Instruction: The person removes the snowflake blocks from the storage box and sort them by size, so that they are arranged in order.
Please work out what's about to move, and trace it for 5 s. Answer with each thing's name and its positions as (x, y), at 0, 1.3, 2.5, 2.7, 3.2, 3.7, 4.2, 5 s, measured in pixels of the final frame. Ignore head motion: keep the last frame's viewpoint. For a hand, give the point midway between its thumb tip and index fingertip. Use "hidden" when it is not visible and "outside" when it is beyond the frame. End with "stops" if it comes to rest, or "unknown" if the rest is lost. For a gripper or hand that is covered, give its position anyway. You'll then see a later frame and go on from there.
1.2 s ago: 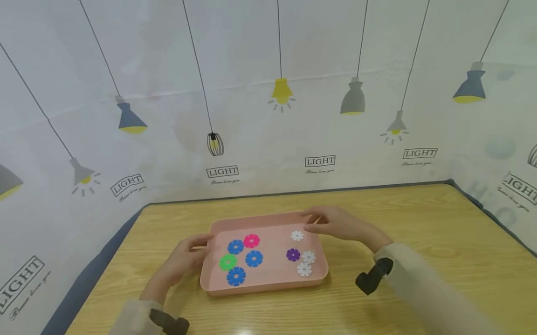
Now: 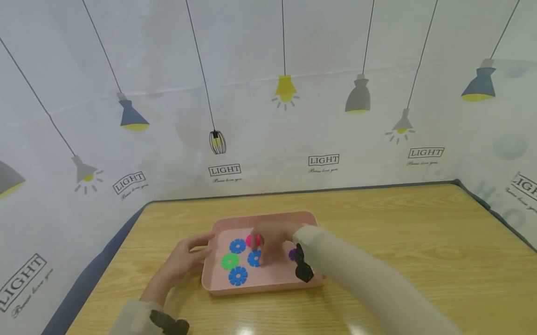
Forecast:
large blue snowflake block: (255, 259) (318, 229) (334, 247) stops
right hand: (257, 252) (316, 222) (332, 236) (321, 226) (277, 228) (255, 234) (255, 237) (259, 239)

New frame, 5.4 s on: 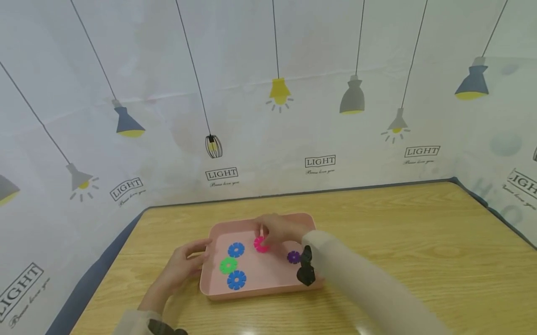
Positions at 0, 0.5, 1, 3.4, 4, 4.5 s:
large pink snowflake block: (262, 245) (302, 230) (348, 242) (351, 247) stops
right hand: (261, 238) (300, 224) (345, 234) (281, 245) (273, 245) unknown

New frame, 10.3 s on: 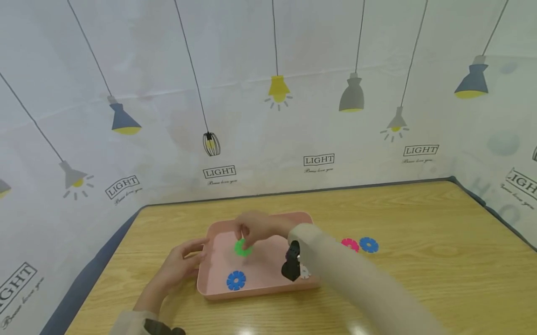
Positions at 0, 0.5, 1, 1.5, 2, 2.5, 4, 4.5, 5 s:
large green snowflake block: (243, 248) (312, 226) (374, 234) (388, 243) stops
right hand: (244, 241) (310, 221) (368, 226) (383, 235) (379, 233) (326, 229) (240, 266) stops

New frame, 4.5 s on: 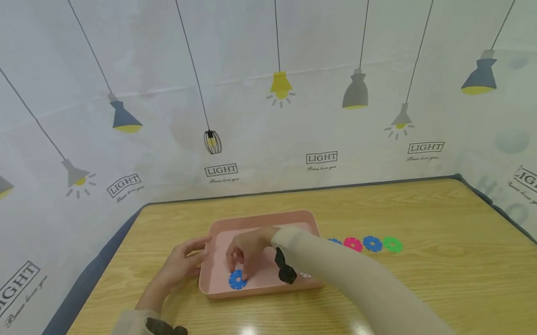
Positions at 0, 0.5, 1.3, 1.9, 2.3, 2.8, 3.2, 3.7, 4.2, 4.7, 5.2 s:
large blue snowflake block: (238, 279) (239, 277) (258, 255) (326, 234) (376, 231) (418, 241) (415, 244) stops
right hand: (240, 269) (243, 268) (262, 247) (326, 227) (375, 226) (410, 233) (407, 237) (396, 229) (331, 230) (294, 240) (293, 246)

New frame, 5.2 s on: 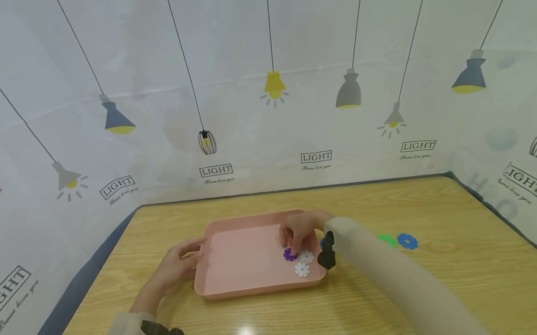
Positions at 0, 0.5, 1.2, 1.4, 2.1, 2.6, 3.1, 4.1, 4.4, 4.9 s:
small purple snowflake block: (290, 254) (289, 254) (293, 244) (312, 237) (419, 235) (426, 241) stops
right hand: (289, 245) (290, 248) (293, 237) (312, 231) (410, 230) (418, 235) (412, 229) (300, 249) (299, 260) (302, 264)

